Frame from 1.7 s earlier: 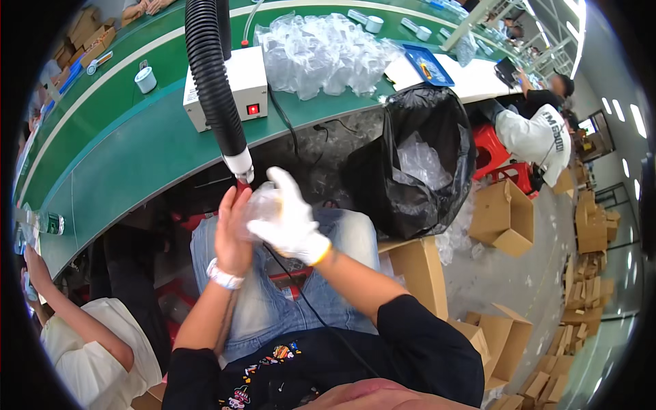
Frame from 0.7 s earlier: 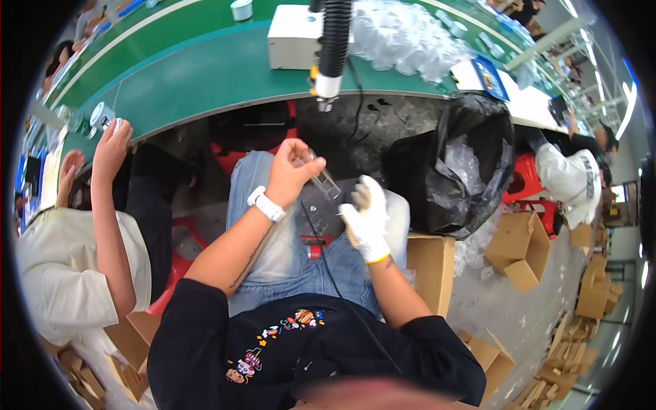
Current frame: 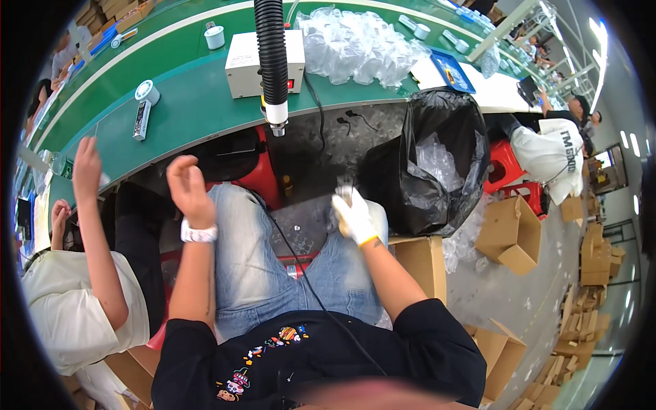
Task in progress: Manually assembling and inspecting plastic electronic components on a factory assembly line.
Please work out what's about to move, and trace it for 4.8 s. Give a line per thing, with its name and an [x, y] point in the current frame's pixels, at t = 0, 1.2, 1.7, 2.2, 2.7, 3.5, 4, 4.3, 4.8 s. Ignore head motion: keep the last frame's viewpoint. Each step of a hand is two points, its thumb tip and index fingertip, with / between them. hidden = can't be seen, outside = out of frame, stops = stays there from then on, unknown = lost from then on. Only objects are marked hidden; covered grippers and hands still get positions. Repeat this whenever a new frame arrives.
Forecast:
light blue handheld fan: [144, 106] [268, 177] [265, 187] [263, 207] [285, 210] [177, 131] [160, 52] [168, 49] [197, 40]
clear plastic handle cover: [344, 195] [313, 195] [296, 230] [290, 213] [299, 208] [180, 122] hidden hidden hidden
clear plastic handle cover: hidden hidden hidden hidden hidden hidden hidden [417, 75] [287, 164]
small clear plastic bag: hidden hidden hidden hidden hidden hidden hidden [416, 74] [289, 163]
left hand: [192, 168]/[189, 158] [270, 176]/[282, 167] [283, 199]/[271, 180] [253, 194]/[241, 161] [268, 214]/[267, 182] [146, 160]/[138, 147] [167, 57]/[150, 53] [178, 119]/[165, 102] [264, 155]/[278, 143]
right hand: [333, 201]/[336, 193] [309, 207]/[309, 191] [286, 243]/[294, 213] [283, 224]/[290, 177] [308, 231]/[305, 181] [351, 204]/[353, 189] [409, 71]/[410, 61] [417, 69]/[419, 66] [282, 171]/[289, 143]

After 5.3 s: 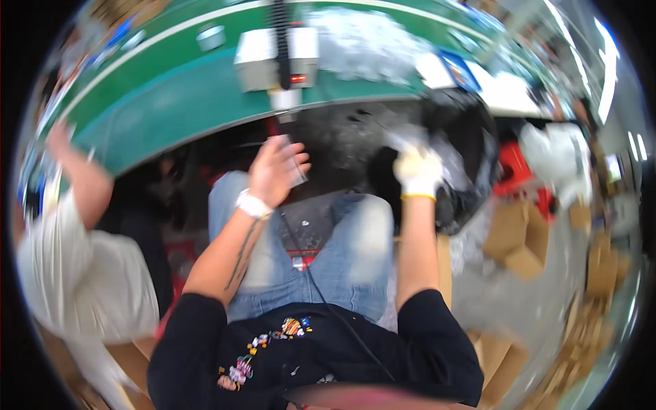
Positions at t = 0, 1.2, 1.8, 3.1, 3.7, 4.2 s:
clear plastic handle cover: [293, 164] [384, 163] [374, 167] [376, 166] [378, 169] [365, 167]
left hand: [274, 139]/[288, 138] [218, 96]/[203, 85] [214, 98]/[196, 85] unknown
right hand: [407, 158]/[407, 157] [372, 178]/[377, 170] [370, 181]/[375, 174] [372, 180]/[378, 173] [373, 180]/[379, 173] [363, 179]/[371, 171]

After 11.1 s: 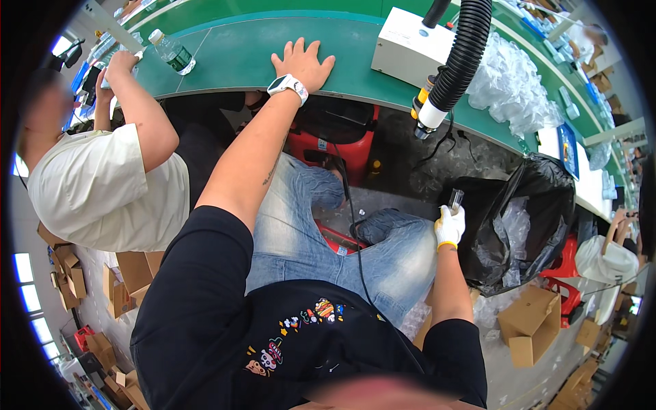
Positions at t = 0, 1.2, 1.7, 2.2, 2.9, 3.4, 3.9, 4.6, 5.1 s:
clear plastic handle cover: [455, 200] [459, 188] [447, 187] [451, 195] [440, 192] stops
left hand: [329, 59]/[314, 42] [335, 57]/[321, 47] [308, 192]/[296, 190] [311, 183]/[302, 171] [310, 185]/[300, 174] [310, 186]/[299, 174] [308, 186]/[299, 174] [306, 187]/[299, 174] [309, 190]/[303, 179]
right hand: [444, 206]/[453, 204] [447, 198]/[454, 197] [439, 197]/[446, 192] [442, 207]/[449, 204] [434, 203]/[440, 201] stops

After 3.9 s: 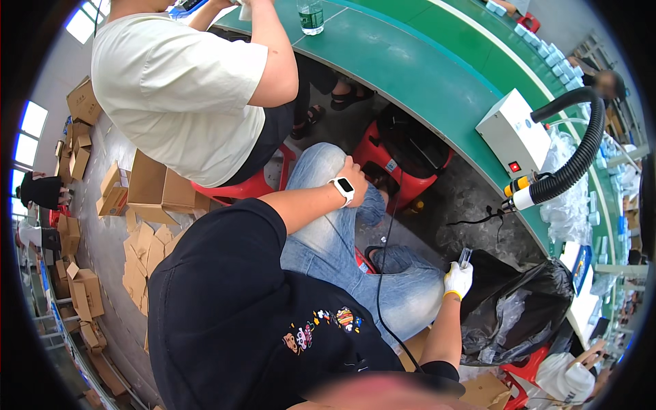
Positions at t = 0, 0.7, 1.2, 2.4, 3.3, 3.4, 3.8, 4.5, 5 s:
light blue handheld fan: outside outside outside outside outside outside outside outside [406, 51]
clear plastic handle cover: [464, 257] [464, 256] [466, 258] [468, 258] [468, 258] [468, 258] [468, 258] [469, 257] [453, 270]
left hand: [360, 198]/[356, 183] [359, 198]/[356, 183] [359, 202]/[359, 189] [362, 210]/[354, 200] [362, 210]/[354, 200] [363, 210]/[354, 200] [362, 210]/[354, 200] [388, 214]/[385, 208] [424, 71]/[410, 53]

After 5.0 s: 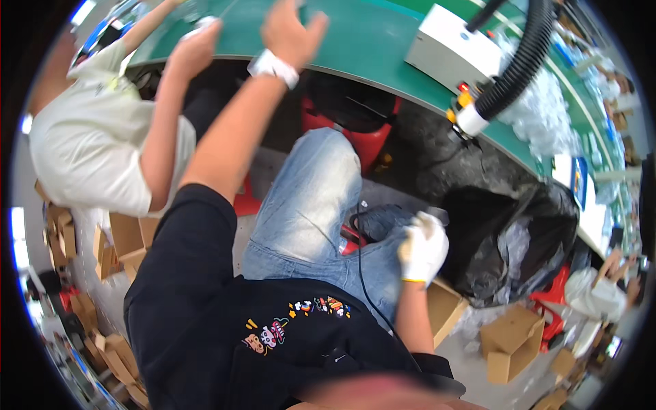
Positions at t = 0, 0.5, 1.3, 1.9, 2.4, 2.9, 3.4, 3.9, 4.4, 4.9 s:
light blue handheld fan: [300, 10] [312, 123] [381, 165] [401, 229] [403, 255] [369, 294] [308, 45] outside outside hidden
clear plastic handle cover: [436, 216] [418, 154] [380, 208] [396, 222] [393, 233] [367, 282] [321, 33] hidden hidden hidden
bagged clear plastic cover: hidden hidden hidden hidden hidden hidden hidden hidden [527, 164] [395, 161]
left hand: [322, 22]/[302, 10] [332, 134]/[339, 124] [381, 182]/[386, 157] [365, 189]/[369, 149] [362, 201]/[377, 171] [331, 297]/[343, 294] [278, 49]/[274, 35] outside [358, 123]/[362, 94] [405, 164]/[409, 139]
right hand: [419, 225]/[430, 215] [395, 170]/[412, 153] [365, 217]/[384, 193] [399, 237]/[437, 197] [383, 256]/[413, 209] [351, 288]/[355, 269] [441, 230]/[451, 226] [504, 200]/[513, 197] [530, 169]/[539, 170] [386, 174]/[398, 152]

